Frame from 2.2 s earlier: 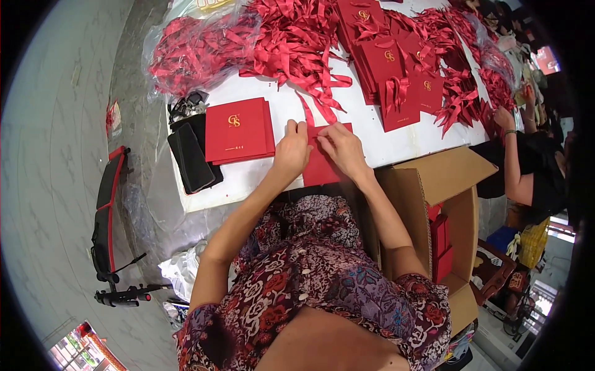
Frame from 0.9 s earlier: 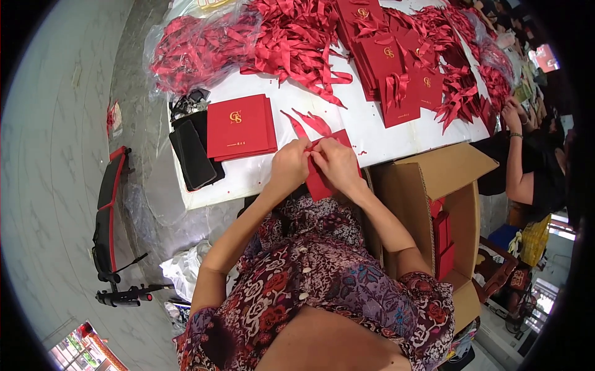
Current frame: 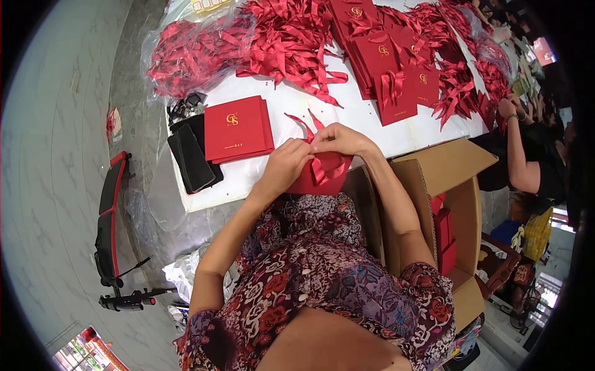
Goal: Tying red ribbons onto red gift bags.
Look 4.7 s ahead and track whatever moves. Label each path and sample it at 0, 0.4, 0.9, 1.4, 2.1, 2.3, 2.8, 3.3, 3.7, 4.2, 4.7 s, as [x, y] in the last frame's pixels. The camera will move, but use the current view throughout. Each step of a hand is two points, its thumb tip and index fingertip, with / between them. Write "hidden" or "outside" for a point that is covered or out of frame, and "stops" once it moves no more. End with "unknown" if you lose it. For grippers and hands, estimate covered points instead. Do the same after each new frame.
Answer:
red gift bag with gold logo: [318, 173] [320, 171] [319, 173] [320, 169] [328, 154] [321, 145] [373, 107] [339, 107] [334, 100] [338, 103] [338, 103]
red gift bag with gold logo: [233, 128] [233, 128] [233, 128] [233, 128] [233, 128] [233, 128] [233, 128] [233, 128] [233, 128] [235, 130] [294, 155]
red satin ribbon: [320, 167] [322, 163] [323, 161] [324, 159] [334, 112] [326, 111] [384, 82] [335, 82] stops
red satin ribbon: hidden hidden hidden hidden hidden hidden hidden hidden hidden [291, 88] [305, 82]
left hand: [311, 157]/[311, 151] [309, 152]/[308, 146] [318, 133]/[311, 126] [318, 126]/[316, 124] [319, 159]/[310, 135] [313, 146]/[305, 126] [324, 99]/[327, 95] [302, 87]/[295, 67] [281, 116]/[280, 92] [263, 159]/[255, 133] [312, 185]/[311, 162]
right hand: [313, 147]/[310, 151] [312, 118]/[312, 119] [326, 125]/[335, 125] [323, 120]/[322, 122] [345, 80]/[343, 83] [350, 86]/[353, 80] [385, 116]/[389, 107] [349, 111]/[367, 98] [338, 101]/[342, 92] [306, 108]/[309, 104] [329, 125]/[318, 120]

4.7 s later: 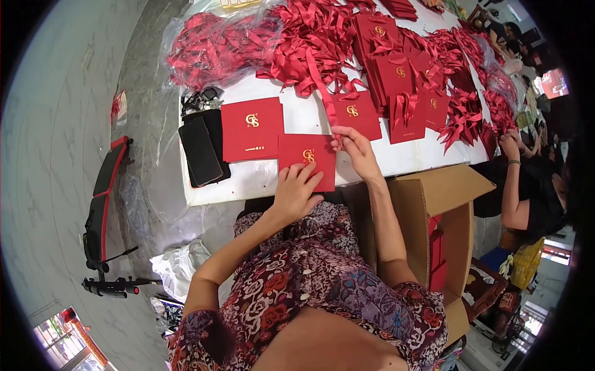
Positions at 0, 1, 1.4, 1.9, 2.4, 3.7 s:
red gift bag with gold logo: [307, 162] [315, 171] [313, 179] [315, 186] stops
red satin ribbon: [323, 93] [328, 138] [329, 143] [331, 168] [342, 183] [329, 149]
left hand: [317, 194]/[319, 171] [318, 167]/[318, 140] [316, 160]/[319, 148] [318, 169]/[317, 158] [321, 172]/[322, 167] [328, 152]/[330, 149]
right hand: [341, 137]/[331, 131] [327, 151]/[332, 153] [328, 156]/[332, 157] [332, 155]/[334, 154] [326, 164]/[323, 165] [332, 161]/[335, 156]

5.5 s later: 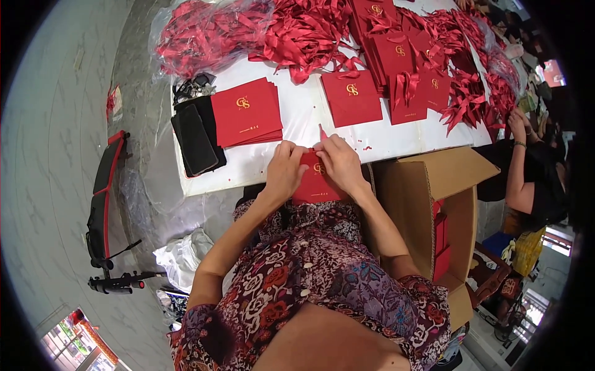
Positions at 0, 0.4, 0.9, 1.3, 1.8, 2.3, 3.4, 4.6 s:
red gift bag with gold logo: [317, 176] [318, 174] [319, 173] [324, 173] [321, 174] [316, 181] [318, 177] [320, 140]
red satin ribbon: [321, 141] [320, 144] [320, 147] [319, 152] [323, 149] [329, 185] [329, 165] [342, 130]
left hand: [306, 168]/[304, 152] [303, 161]/[302, 149] [302, 159]/[306, 153] [303, 161]/[306, 156] [306, 158]/[306, 153] [312, 177]/[312, 172] [317, 141]/[312, 136] [310, 164]/[306, 146]
right hand: [320, 153]/[322, 149] [310, 164]/[313, 160] [310, 160]/[316, 159] [310, 162]/[318, 163] [314, 161]/[317, 158] [317, 170]/[314, 169] [327, 133]/[335, 135] [342, 91]/[337, 93]

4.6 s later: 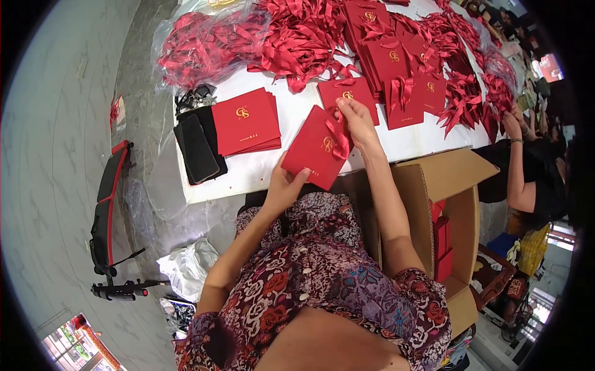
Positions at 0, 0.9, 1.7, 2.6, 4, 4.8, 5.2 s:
red gift bag with gold logo: [318, 147] [298, 153] [312, 169] [313, 159] [317, 165] [314, 169] [311, 169]
red satin ribbon: [339, 137] [309, 114] [307, 126] [309, 121] [313, 120] [311, 126] [313, 128]
red satin ribbon: hidden hidden [303, 85] [300, 106] [334, 133] [330, 139] [346, 164]
left hand: [309, 171]/[305, 154] [297, 164]/[289, 157] [317, 191]/[323, 160] [306, 152]/[311, 141] [317, 150]/[317, 136] [318, 151]/[321, 139] [323, 156]/[328, 148]
right hand: [338, 99]/[334, 101] [318, 81]/[316, 85] [310, 86]/[307, 79] [327, 130]/[319, 122] [332, 142]/[336, 139] [326, 146]/[332, 142] [333, 147]/[336, 151]

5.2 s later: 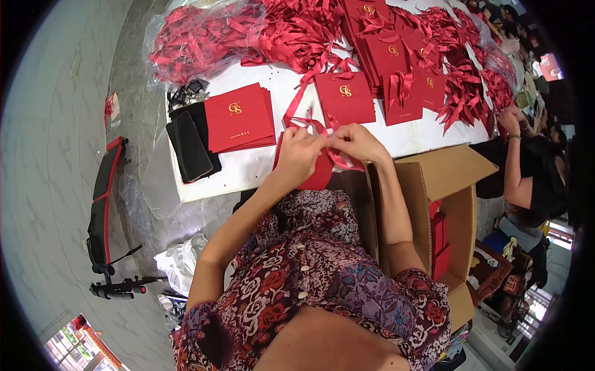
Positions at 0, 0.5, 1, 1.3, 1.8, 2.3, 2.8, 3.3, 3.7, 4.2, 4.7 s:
red gift bag with gold logo: [307, 165] [311, 165] [309, 167] [308, 168] [307, 171] [309, 172] [310, 173] [314, 171] [311, 175] stops
red satin ribbon: [342, 160] [332, 146] [330, 133] [322, 143] [315, 150] [300, 157] [304, 155] [300, 157] [317, 177] [316, 171] [316, 170]
left hand: [319, 151]/[324, 143] [325, 152]/[322, 144] [316, 142]/[317, 136] [319, 146]/[321, 146] [314, 152]/[316, 146] [295, 163]/[288, 142] [293, 156]/[292, 148] [299, 155]/[292, 151] [308, 160]/[305, 156] [304, 148]/[295, 143] [306, 143]/[298, 134]
right hand: [329, 143]/[332, 147] [328, 112]/[330, 116] [345, 129]/[352, 128] [328, 146]/[333, 140] [317, 145]/[317, 142] [303, 159]/[308, 156] [303, 155]/[309, 154] [307, 152]/[310, 148] [307, 151]/[306, 153] [323, 121]/[325, 121] [322, 130]/[329, 132]

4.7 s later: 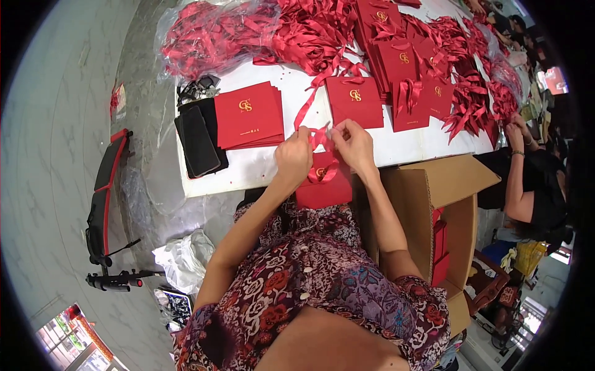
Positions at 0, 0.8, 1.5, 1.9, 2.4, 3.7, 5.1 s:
red gift bag with gold logo: [322, 179] [321, 166] [315, 144] [356, 109] stops
red gift bag with gold logo: [246, 114] [246, 114] [246, 114] [246, 114] [246, 114] [316, 169] [313, 178]
red satin ribbon: [324, 172] [329, 167] [306, 112] [355, 80] stops
red satin ribbon: [305, 107] [305, 107] [305, 107] [305, 107] [305, 107] [348, 210] [324, 156]
left hand: [314, 145]/[306, 136] [310, 144]/[304, 135] [299, 136]/[291, 123] [313, 132]/[306, 117] [274, 139]/[266, 112] [320, 170]/[316, 137] [314, 162]/[318, 151]
right hand: [331, 132]/[338, 135] [331, 129]/[330, 132] [351, 117]/[356, 101] [377, 115]/[378, 106] [358, 117]/[364, 111] [392, 177]/[383, 186] [322, 158]/[331, 152]

